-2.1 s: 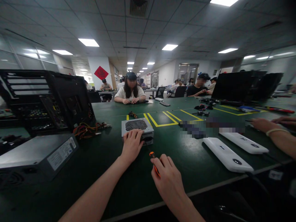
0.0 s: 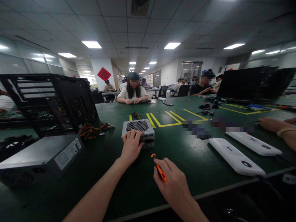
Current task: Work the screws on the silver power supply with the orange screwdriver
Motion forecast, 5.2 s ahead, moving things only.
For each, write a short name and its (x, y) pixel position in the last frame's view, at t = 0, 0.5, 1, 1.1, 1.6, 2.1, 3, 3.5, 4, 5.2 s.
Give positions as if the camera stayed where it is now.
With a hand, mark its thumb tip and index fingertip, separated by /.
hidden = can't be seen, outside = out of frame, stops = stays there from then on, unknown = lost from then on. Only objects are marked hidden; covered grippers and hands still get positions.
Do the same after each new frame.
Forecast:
orange and black screwdriver: (156, 162) (156, 162) (152, 164) (150, 164) (158, 160) (169, 159) (172, 157) (170, 158) (169, 169) (161, 173)
left hand: (141, 142)/(143, 134) (142, 142)/(143, 134) (142, 143)/(143, 134) (142, 143)/(143, 135) (142, 143)/(143, 134) (143, 142)/(144, 133) (157, 160)/(155, 159) (153, 159)/(153, 159) (148, 142)/(149, 142) (147, 144)/(147, 143)
right hand: (158, 167)/(154, 162) (158, 167)/(154, 163) (154, 169)/(150, 165) (149, 171)/(148, 163) (161, 164)/(158, 162) (170, 161)/(169, 158) (174, 161)/(172, 158) (172, 162)/(171, 159) (172, 176)/(170, 170) (163, 180)/(159, 175)

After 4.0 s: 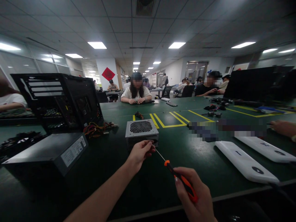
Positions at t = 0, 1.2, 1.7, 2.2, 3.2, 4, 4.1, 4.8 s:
orange and black screwdriver: (174, 171) (166, 175) (164, 168) (161, 165) (157, 165) stops
left hand: (152, 143)/(153, 143) (151, 145)/(151, 144) (149, 148)/(152, 146) (150, 149)/(153, 145) (149, 148)/(153, 147) (148, 145)/(148, 131) stops
right hand: (178, 179)/(175, 173) (168, 182)/(164, 177) (165, 174)/(162, 169) (163, 170)/(159, 165) (159, 170)/(155, 166) (159, 172)/(153, 166) (159, 172)/(153, 168) (157, 174)/(153, 170)

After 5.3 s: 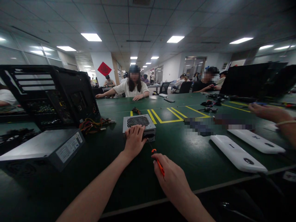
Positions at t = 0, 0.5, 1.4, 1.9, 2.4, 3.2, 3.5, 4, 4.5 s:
left hand: (146, 138)/(145, 128) (146, 138)/(145, 128) (146, 138)/(145, 128) (144, 138)/(145, 128) (144, 138)/(145, 128) (146, 138)/(145, 128) (146, 138)/(145, 127) (145, 140)/(147, 138) (145, 139)/(146, 139)
right hand: (156, 163)/(152, 158) (157, 165)/(151, 157) (159, 159)/(154, 151) (159, 158)/(155, 151) (155, 159)/(155, 149) (152, 152)/(150, 155) (153, 152)/(147, 154) (153, 151)/(153, 154) (153, 150)/(152, 152)

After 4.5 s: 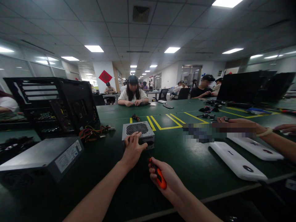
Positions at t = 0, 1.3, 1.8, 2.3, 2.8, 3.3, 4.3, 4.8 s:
orange and black screwdriver: (154, 167) (153, 158) (155, 159) (153, 165) (157, 163) (157, 162) (156, 165) (153, 161)
left hand: (145, 147)/(146, 146) (144, 145)/(146, 144) (144, 146)/(146, 145) (146, 146)/(145, 136) stops
right hand: (152, 158)/(152, 160) (188, 134)/(189, 133) (163, 176)/(149, 169) (158, 171)/(151, 167) (161, 165)/(157, 165) (155, 163)/(157, 163) (154, 164)/(153, 160) (153, 171)/(146, 168)

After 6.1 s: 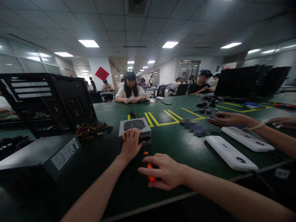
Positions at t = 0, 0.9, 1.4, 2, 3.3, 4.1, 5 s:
right hand: (151, 187)/(141, 172) (149, 191)/(149, 174) (152, 174)/(149, 171) (146, 177)/(147, 168) (147, 177)/(148, 169) (149, 172)/(147, 168) (148, 177)/(147, 171)

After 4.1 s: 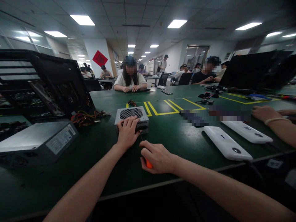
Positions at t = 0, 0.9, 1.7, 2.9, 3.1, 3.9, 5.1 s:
right hand: (143, 159)/(141, 155) (143, 164)/(142, 157) (141, 160)/(140, 156) (141, 162)/(141, 155) (137, 165)/(142, 156) (143, 157)/(142, 154) (140, 161)/(142, 155)

